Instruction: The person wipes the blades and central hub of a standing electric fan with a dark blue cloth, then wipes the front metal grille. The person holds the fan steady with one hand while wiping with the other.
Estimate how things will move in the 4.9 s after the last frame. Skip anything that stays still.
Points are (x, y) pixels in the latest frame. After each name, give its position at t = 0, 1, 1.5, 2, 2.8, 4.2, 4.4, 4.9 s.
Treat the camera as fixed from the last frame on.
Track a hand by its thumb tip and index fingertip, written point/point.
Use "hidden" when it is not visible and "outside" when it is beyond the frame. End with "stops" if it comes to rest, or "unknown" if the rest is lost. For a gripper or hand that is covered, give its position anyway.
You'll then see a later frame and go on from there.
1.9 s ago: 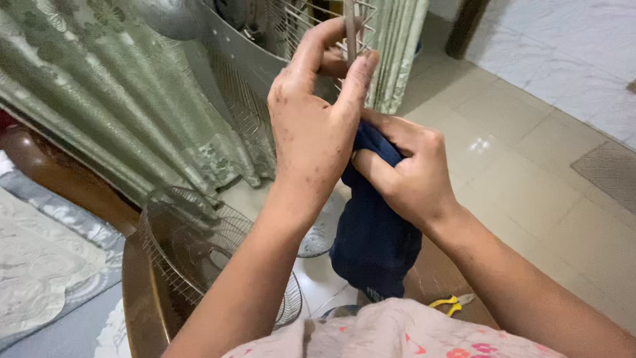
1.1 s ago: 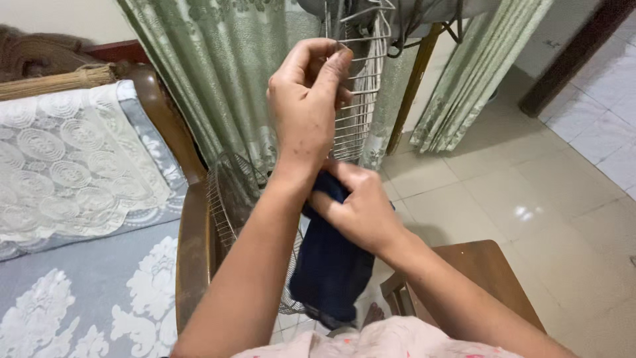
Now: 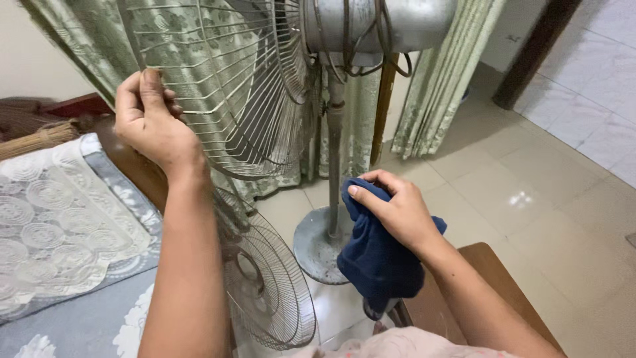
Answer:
dark blue cloth: (383, 251) (341, 226) (268, 167) (217, 50) (236, 73) (246, 143) (266, 167) (237, 166)
standing electric fan with wire grille: (283, 65) (270, 53) (253, 58) (238, 12) (267, 16) (221, 33) (210, 44) (233, 53)
left hand: (150, 70)/(158, 76) (147, 72)/(170, 86) (144, 77)/(170, 93) (122, 54)/(166, 88) (96, 17)/(181, 38) (61, 29)/(201, 22) (117, 41)/(202, 29) (127, 51)/(207, 59)
right hand: (355, 191)/(359, 184) (355, 178)/(354, 176) (297, 118)/(299, 98) outside (217, 108)/(201, 90) (227, 171)/(211, 165) (256, 194)/(238, 190) (243, 166)/(223, 162)

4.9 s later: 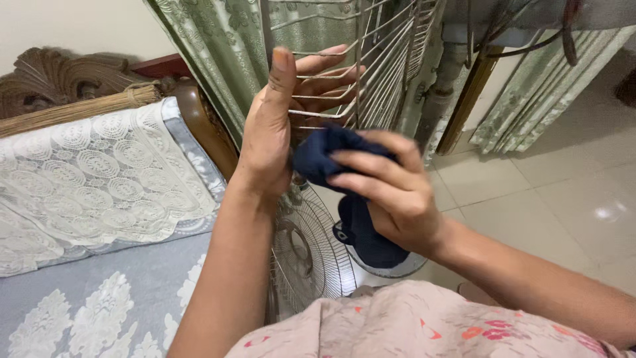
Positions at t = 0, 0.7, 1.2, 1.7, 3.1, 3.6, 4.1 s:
dark blue cloth: (353, 184) (347, 180) (382, 207) (362, 111) (416, 107) (413, 110) (413, 119)
standing electric fan with wire grille: (388, 55) (384, 73) (382, 71) (400, 32) (380, 58) (373, 66) (372, 63)
left hand: (274, 54)/(342, 53) (264, 53)/(324, 51) (254, 66)/(310, 92) (252, 54)/(282, 95) (262, 66)/(300, 116) (274, 64)/(309, 113) (294, 48)/(325, 97)
right hand: (359, 184)/(339, 178) (342, 196)/(330, 196) (384, 199)/(370, 195) (354, 124)/(332, 116) (434, 60)/outside (423, 43)/outside (416, 45)/(429, 3)

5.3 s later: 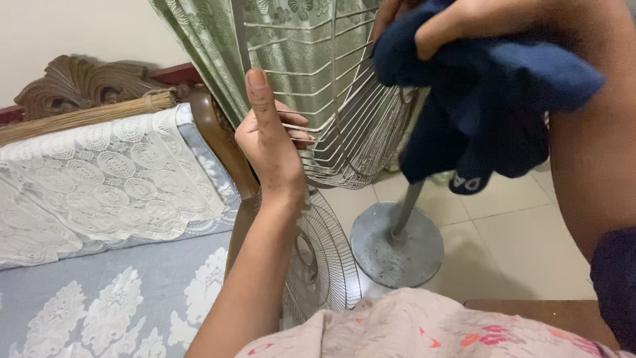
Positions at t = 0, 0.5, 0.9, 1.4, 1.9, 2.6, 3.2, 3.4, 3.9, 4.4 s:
dark blue cloth: (477, 94) (451, 95) (434, 95) (414, 96) (398, 112) (406, 114) (420, 84) (416, 91) (371, 90) (438, 79)
standing electric fan with wire grille: (353, 80) (360, 78) (359, 73) (365, 64) (351, 63) (359, 61) (372, 53) (372, 54) (314, 47) (376, 53)
left hand: (251, 84)/(294, 122) (262, 85)/(301, 123) (267, 84)/(306, 121) (261, 61)/(299, 93) outside/(280, 37) outside/(290, 32) outside/(286, 31) outside/(285, 27) outside/(283, 27) outside/(289, 27)

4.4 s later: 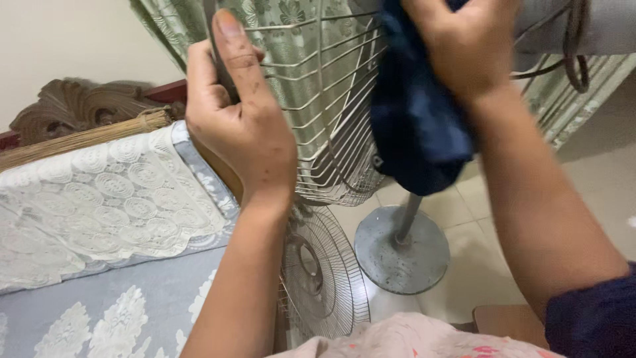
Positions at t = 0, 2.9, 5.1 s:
dark blue cloth: (419, 104) hidden outside
standing electric fan with wire grille: (348, 89) (331, 100) (376, 26)
left hand: (225, 32)/(259, 66) (218, 35)/(245, 67) outside

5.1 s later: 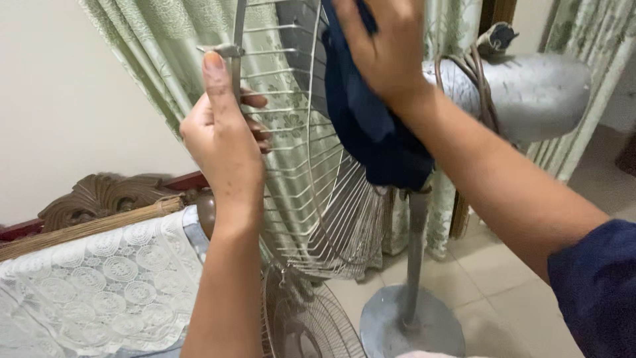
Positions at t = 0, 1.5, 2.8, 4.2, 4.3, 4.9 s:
dark blue cloth: (373, 109) (409, 130) (356, 200) (373, 219) (366, 211) (355, 230)
standing electric fan with wire grille: (333, 129) (355, 120) (315, 136) (321, 150) (323, 151) (320, 146)
left hand: (203, 54)/(259, 100) (247, 71)/(270, 93) (165, 144)/(215, 170) (180, 220)/(171, 210) (183, 218)/(165, 209) (179, 221)/(186, 206)
right hand: (346, 7)/(352, 5) (408, 34)/(418, 15) (345, 171)/(348, 143) (370, 165)/(380, 147) (366, 173)/(375, 156) (353, 189)/(369, 165)

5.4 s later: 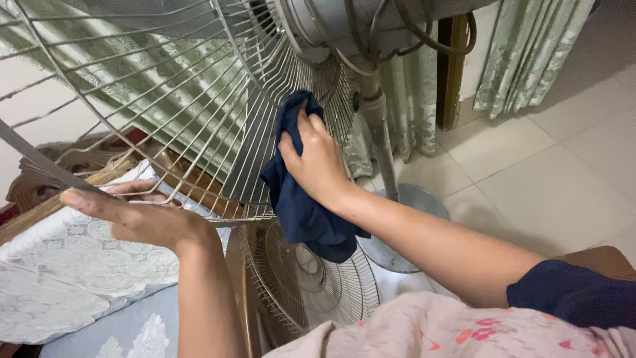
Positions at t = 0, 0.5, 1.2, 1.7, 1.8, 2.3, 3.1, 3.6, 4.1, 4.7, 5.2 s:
dark blue cloth: (306, 184) (316, 173) (297, 221) (290, 244) (297, 232) (333, 170) (311, 181) (318, 218) (321, 206) (322, 204) (327, 191)
standing electric fan with wire grille: (243, 75) (238, 82) (241, 93) (248, 95) (246, 94) (247, 97) (252, 101) (254, 110) (257, 118) (252, 117) (260, 122)
left hand: (75, 209)/(143, 200) (78, 209)/(148, 199) (77, 203)/(153, 192) (84, 208)/(152, 196) (88, 207)/(156, 197) (90, 212)/(149, 197) (85, 216)/(148, 200) (95, 212)/(154, 201) (91, 218)/(150, 205) (85, 218)/(152, 206) (94, 218)/(146, 203)
right hand: (285, 137)/(299, 106) (287, 109)/(293, 95) (273, 168)/(281, 148) (255, 209)/(256, 185) (264, 213)/(258, 189) (321, 131)/(332, 112) (299, 172)/(299, 136) (308, 193)/(305, 171) (311, 179)/(306, 158) (307, 176)/(306, 154) (315, 166)/(304, 142)

